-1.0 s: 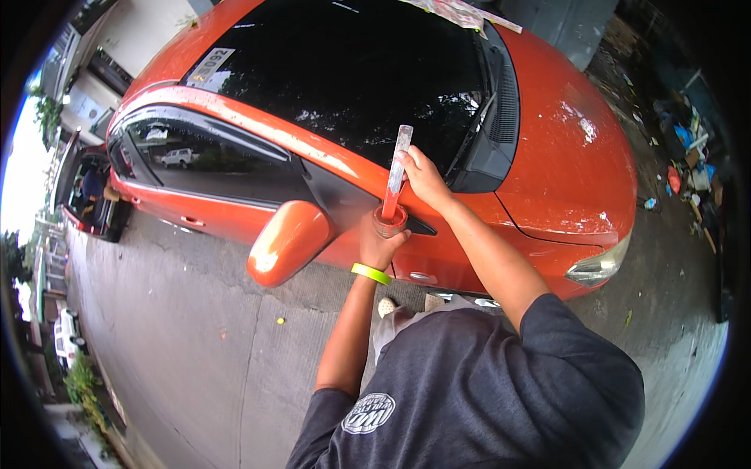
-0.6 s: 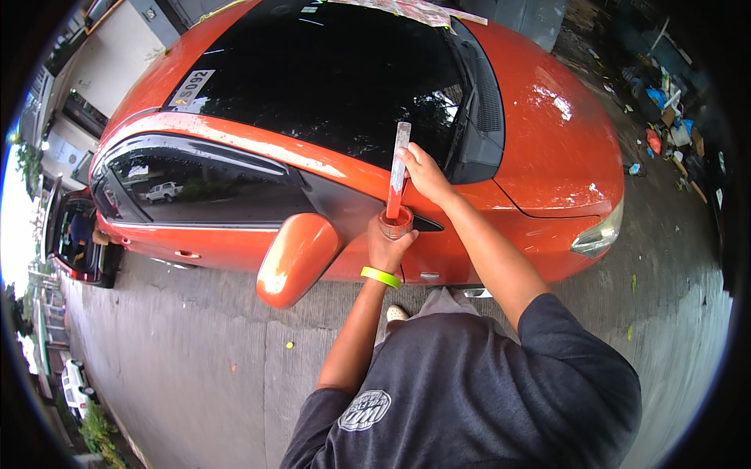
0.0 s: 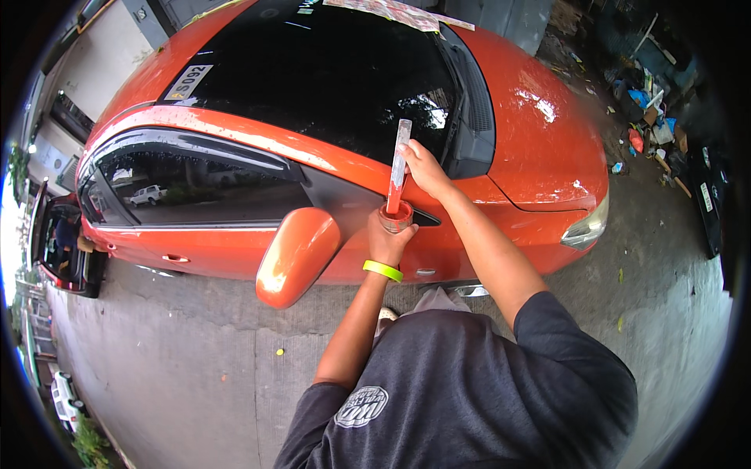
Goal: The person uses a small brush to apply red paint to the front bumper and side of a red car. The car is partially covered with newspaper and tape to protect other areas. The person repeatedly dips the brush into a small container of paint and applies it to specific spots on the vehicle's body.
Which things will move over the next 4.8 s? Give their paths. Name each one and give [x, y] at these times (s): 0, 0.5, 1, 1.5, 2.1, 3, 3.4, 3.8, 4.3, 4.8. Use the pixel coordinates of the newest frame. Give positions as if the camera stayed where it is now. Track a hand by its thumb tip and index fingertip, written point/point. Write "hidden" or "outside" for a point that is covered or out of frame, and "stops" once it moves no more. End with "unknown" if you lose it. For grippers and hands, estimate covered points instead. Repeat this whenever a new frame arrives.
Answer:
small jar of red paint: [395, 216] [395, 217] [396, 218] [401, 214] [397, 215] [404, 207] [405, 208] [407, 210] [413, 212] [402, 233]
flat metal stirring stick: [399, 166] [400, 167] [400, 166] [408, 166] [406, 165] [418, 155] [420, 158] [424, 161] [442, 161] [419, 221]
left hand: [416, 225]/[390, 209] [415, 227]/[387, 208] [415, 227]/[390, 209] [418, 226]/[391, 207] [413, 223]/[392, 211] [427, 223]/[401, 196] [428, 224]/[402, 196] [429, 228]/[401, 196] [433, 233]/[406, 195] [422, 243]/[392, 213]
right hand: [399, 145]/[397, 156] [401, 144]/[398, 155] [401, 145]/[399, 156] [412, 145]/[408, 155] [411, 142]/[408, 154] [421, 138]/[422, 150] [424, 138]/[422, 149] [429, 142]/[425, 151] [446, 145]/[442, 155] [423, 232]/[422, 225]

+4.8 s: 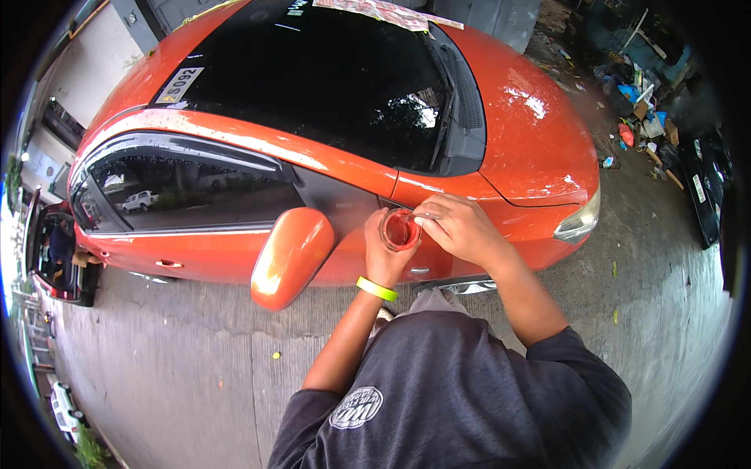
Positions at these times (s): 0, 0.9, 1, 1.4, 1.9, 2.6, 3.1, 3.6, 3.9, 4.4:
small jar of red paint: [399, 230] [398, 222] [398, 223] [398, 220] [389, 211] [386, 211] [466, 214] [573, 266] [593, 289] [598, 315]
flat metal stirring stick: [417, 217] [417, 236] [433, 217] [418, 208] [403, 164] [394, 159] [499, 159] [616, 233] [640, 259] [643, 300]
left hand: [419, 240]/[388, 210] [421, 232]/[383, 202] [421, 230]/[382, 201] [415, 229]/[385, 204] [407, 221]/[380, 200] [406, 222]/[376, 201] [481, 238]/[461, 198] [574, 295]/[578, 246] [592, 317]/[599, 272] [594, 343]/[604, 299]
right hand: [421, 228]/[420, 221] [428, 235]/[428, 225] [428, 231]/[427, 221] [422, 214]/[426, 208] [405, 149]/[402, 161] [397, 142]/[394, 155] [508, 141]/[498, 151] [633, 218]/[623, 220] [655, 245]/[643, 246] [650, 297]/[639, 301]

